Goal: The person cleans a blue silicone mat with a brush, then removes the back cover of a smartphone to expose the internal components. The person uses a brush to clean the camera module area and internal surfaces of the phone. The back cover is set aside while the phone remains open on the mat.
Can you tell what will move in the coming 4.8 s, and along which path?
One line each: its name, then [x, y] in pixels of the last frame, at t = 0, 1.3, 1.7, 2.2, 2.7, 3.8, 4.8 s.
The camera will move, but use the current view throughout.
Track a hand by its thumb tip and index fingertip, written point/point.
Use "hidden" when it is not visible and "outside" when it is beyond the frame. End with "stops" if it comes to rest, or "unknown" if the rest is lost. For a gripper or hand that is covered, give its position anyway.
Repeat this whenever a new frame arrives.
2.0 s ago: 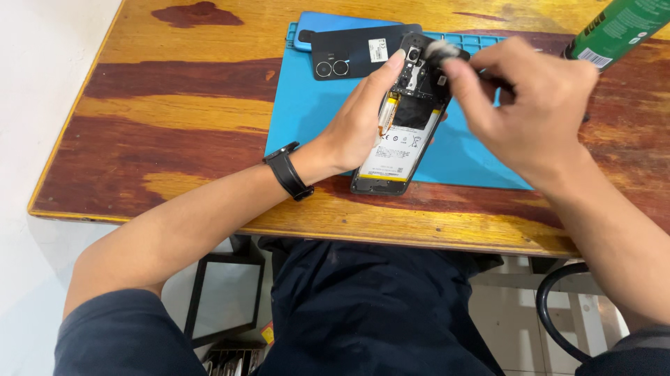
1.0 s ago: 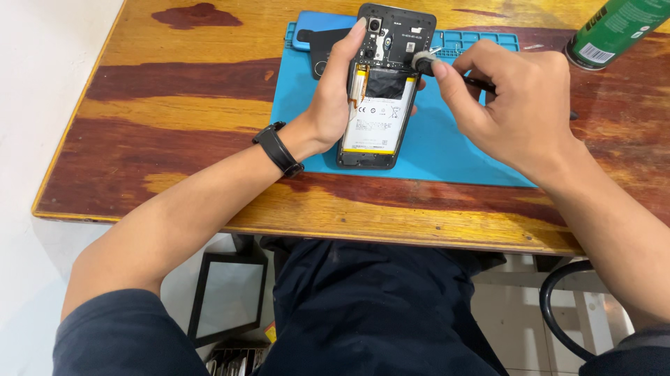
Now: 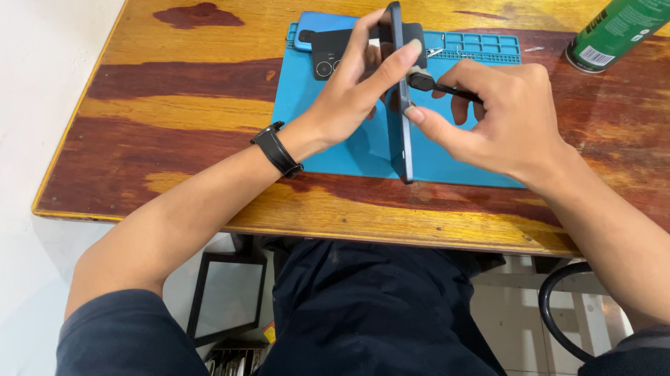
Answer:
opened smartphone with exposed battery: [399, 94] [384, 97] [382, 96] [385, 96] [388, 96] [408, 86] [388, 129]
black-handled cleaning brush: [477, 98] [477, 97] [481, 96] [484, 94] [493, 90] [494, 91] [498, 94]
left hand: [407, 58]/[403, 15] [389, 47]/[400, 18] [372, 19]/[427, 44] [358, 11]/[431, 33] [352, 10]/[434, 31] [403, 68]/[399, 19] [333, 157]/[336, 98]
right hand: [417, 114]/[443, 94] [429, 104]/[443, 94] [443, 71]/[451, 86] [446, 67]/[455, 90] [460, 51]/[466, 71] [471, 81]/[471, 74] [474, 52]/[469, 44]

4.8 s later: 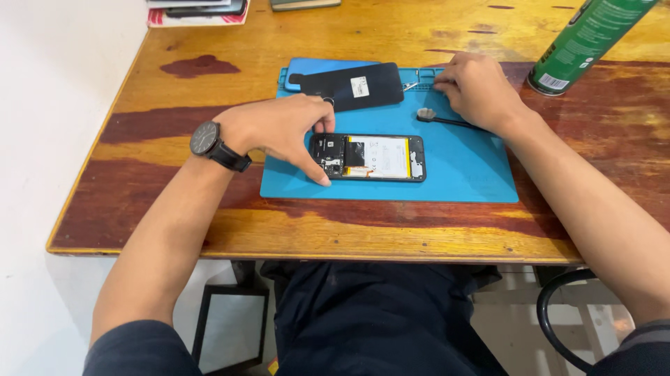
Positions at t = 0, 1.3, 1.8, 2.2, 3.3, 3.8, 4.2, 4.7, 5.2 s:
left hand: [320, 185]/[321, 134] [357, 191]/[356, 139] [358, 192]/[357, 139] [357, 191]/[356, 139] [355, 192]/[355, 139] [356, 192]/[356, 138] [356, 194]/[359, 130] [352, 189]/[353, 136] [355, 181]/[359, 127]
right hand: [440, 87]/[435, 81] [406, 133]/[402, 129] [407, 131]/[403, 128] [406, 134]/[402, 129] [406, 134]/[398, 131] [411, 131]/[398, 122] [420, 127]/[407, 125] [409, 134]/[414, 129] [407, 125]/[418, 120]

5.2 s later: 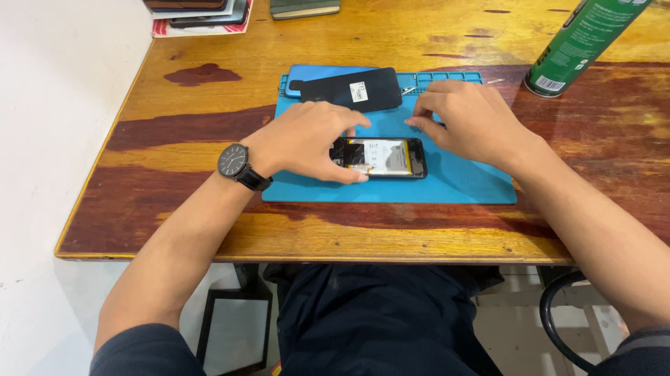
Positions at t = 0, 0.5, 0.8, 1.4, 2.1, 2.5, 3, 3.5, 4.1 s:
black-handled cleaning brush: hidden hidden hidden [459, 122] [464, 102] [435, 140] [425, 159] [441, 133] [444, 135]
black phone back cover: [351, 92] [351, 92] [350, 91] [347, 86] [363, 113] stops
left hand: [359, 182]/[363, 126] [356, 187]/[365, 130] [325, 120]/[319, 69] [317, 110]/[312, 72] [342, 134]/[330, 108] [361, 193]/[365, 164] [362, 192]/[365, 178] [363, 198]/[363, 180] [364, 188]/[353, 159]
right hand: [411, 123]/[422, 119] [416, 129]/[421, 121] [417, 129]/[421, 122] [422, 119]/[426, 110] [448, 98]/[449, 91] [408, 175]/[400, 161] [404, 185]/[402, 180] [417, 133]/[417, 132] [420, 144]/[412, 140]

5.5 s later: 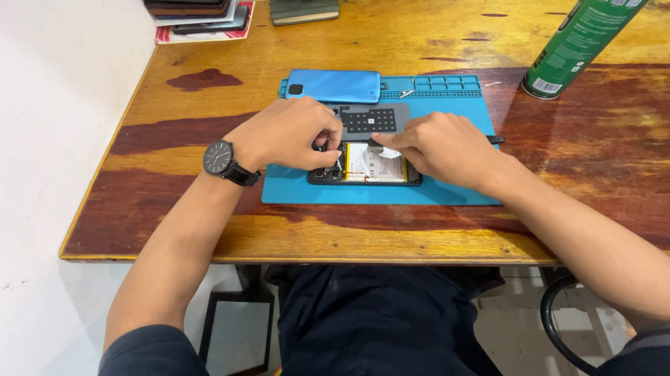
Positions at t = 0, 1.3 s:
black-handled cleaning brush: [435, 141] [416, 164]
right hand: [400, 150]/[378, 139] [386, 177]/[355, 165]

